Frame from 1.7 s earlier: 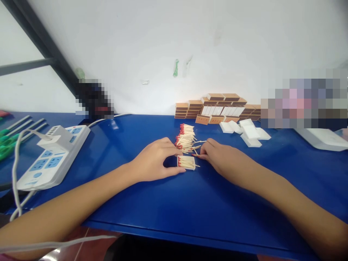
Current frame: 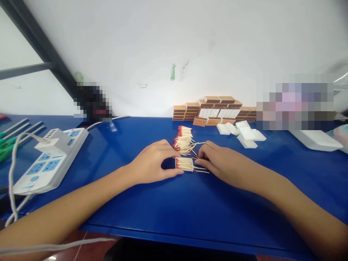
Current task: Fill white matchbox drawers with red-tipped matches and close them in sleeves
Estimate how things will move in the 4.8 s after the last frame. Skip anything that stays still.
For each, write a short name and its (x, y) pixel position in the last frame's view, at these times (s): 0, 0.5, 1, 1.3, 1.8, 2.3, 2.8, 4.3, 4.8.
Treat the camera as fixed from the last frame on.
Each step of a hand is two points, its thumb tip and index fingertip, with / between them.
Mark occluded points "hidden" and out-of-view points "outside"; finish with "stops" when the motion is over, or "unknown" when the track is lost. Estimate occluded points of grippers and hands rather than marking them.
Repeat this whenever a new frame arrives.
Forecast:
white matchbox drawer: (184, 165) (184, 165) (184, 165) (184, 165) (184, 165) (184, 168) (183, 156) stops
small bunch of red-tipped matches: (200, 170) (198, 166) (189, 163) (187, 162) (187, 162) (184, 165) hidden hidden hidden
left hand: (184, 173)/(183, 159) (183, 173)/(182, 160) (184, 173)/(182, 160) (184, 173)/(182, 159) (184, 174)/(182, 160) (188, 176)/(184, 164) (184, 165)/(180, 153) (185, 165)/(182, 153) (186, 165)/(182, 151)
right hand: (198, 159)/(203, 162) (196, 168)/(202, 168) (197, 161)/(201, 165) (199, 158)/(203, 163) (195, 161)/(200, 164) (184, 167)/(189, 166) (194, 159)/(201, 163) (193, 159)/(193, 153) (197, 155)/(196, 157)

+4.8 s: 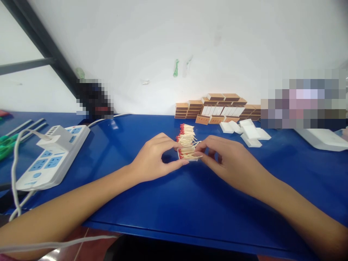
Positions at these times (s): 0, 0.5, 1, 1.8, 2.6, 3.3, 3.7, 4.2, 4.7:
white matchbox drawer: (188, 154) (186, 152) (189, 157) (186, 153) (189, 155) (188, 163) stops
left hand: (189, 163)/(185, 149) (187, 160)/(183, 148) (189, 165)/(186, 151) (187, 160)/(183, 148) (190, 164)/(187, 149) (191, 170)/(190, 155) (187, 175)/(186, 159) stops
right hand: (201, 153)/(199, 156) (203, 150)/(198, 153) (198, 150)/(196, 153) (200, 149)/(197, 150) (200, 149)/(195, 151) (196, 161)/(196, 167) (196, 160)/(195, 165) (209, 141)/(209, 145) (245, 114)/(246, 116)

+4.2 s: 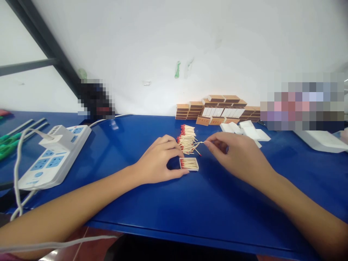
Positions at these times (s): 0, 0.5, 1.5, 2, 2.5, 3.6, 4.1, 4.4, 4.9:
white matchbox drawer: (189, 164) (189, 166) (192, 159) (192, 160) (192, 158) (182, 143) (182, 138) (180, 143) hidden
orange-brown matchbox sleeve: hidden hidden (258, 109) (257, 109) hidden (199, 140) (201, 138) (196, 141) (187, 153)
left hand: (189, 173)/(185, 159) (189, 174)/(185, 159) (193, 171)/(189, 154) (193, 171)/(189, 154) (193, 169)/(188, 154) (184, 152)/(180, 138) (180, 147)/(177, 132) (182, 153)/(179, 135) (189, 172)/(186, 142)
right hand: (209, 142)/(210, 145) (246, 115)/(246, 117) (252, 109)/(257, 117) (255, 109)/(256, 118) unknown

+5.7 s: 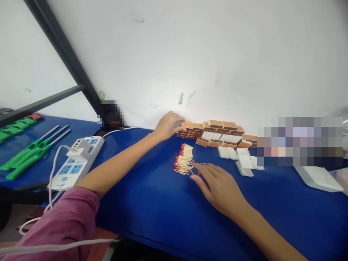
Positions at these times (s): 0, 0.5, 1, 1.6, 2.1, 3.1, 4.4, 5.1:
white matchbox drawer: (225, 152) (225, 152) (225, 152) (218, 152) (177, 187) (179, 185) (178, 182) (179, 181)
red-tipped match: (192, 172) (192, 172) (192, 172) (192, 172) (192, 172) (193, 173) (178, 186) hidden
left hand: (185, 130)/(185, 122) (184, 127)/(184, 126) (175, 159)/(174, 158) (168, 170)/(165, 170) (175, 200)/(172, 178) (174, 193)/(174, 183) (176, 191)/(174, 181) (175, 193)/(173, 180)
right hand: (193, 176)/(191, 165) (196, 172)/(195, 170) (216, 160)/(218, 162) (217, 159)/(220, 161) (181, 196)/(178, 196) (195, 176)/(194, 177) (182, 183)/(182, 186) (201, 166)/(204, 164)

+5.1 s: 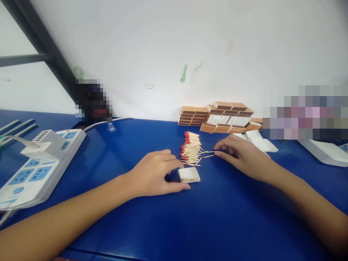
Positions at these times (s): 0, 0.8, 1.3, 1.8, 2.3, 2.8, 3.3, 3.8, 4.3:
red-tipped match: (208, 152) (205, 151) (194, 168) (191, 181) hidden hidden hidden hidden hidden
red-tipped match: (208, 157) (208, 157) (208, 157) (207, 157) (207, 157) (200, 163) (199, 154) (198, 158) (192, 177)
left hand: (191, 189)/(184, 173) (190, 187)/(185, 174) (190, 182)/(186, 169) (192, 191)/(188, 175) (191, 188)/(187, 172) (190, 188)/(186, 173) (190, 188)/(186, 175) (190, 186)/(185, 173) (191, 184)/(185, 172)
right hand: (216, 152)/(216, 151) (213, 155)/(200, 151) (199, 165)/(196, 165) (193, 181)/(193, 184) (213, 156)/(212, 156) (206, 163)/(208, 166) (207, 155)/(203, 153) (208, 155)/(209, 160) (199, 173)/(197, 176)

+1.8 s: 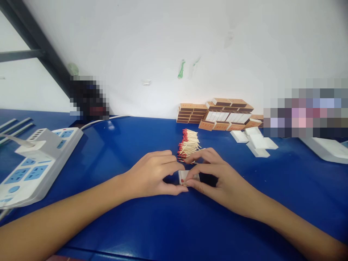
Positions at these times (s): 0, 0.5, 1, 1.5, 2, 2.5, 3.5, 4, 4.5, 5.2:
red-tipped match: (205, 155) (205, 156) (197, 162) (196, 152) (196, 156) (189, 176) hidden hidden hidden hidden
small bunch of red-tipped matches: hidden hidden hidden hidden hidden hidden (190, 162) (189, 163) (194, 162) (192, 176)
right hand: (190, 180)/(190, 183) (210, 154)/(210, 154) (203, 162)/(205, 164) (204, 153)/(201, 151) (205, 154)/(206, 158) (195, 172)/(194, 175) (197, 164)/(197, 162) (195, 162)/(198, 165) (202, 160)/(204, 164) (203, 174)/(203, 177)

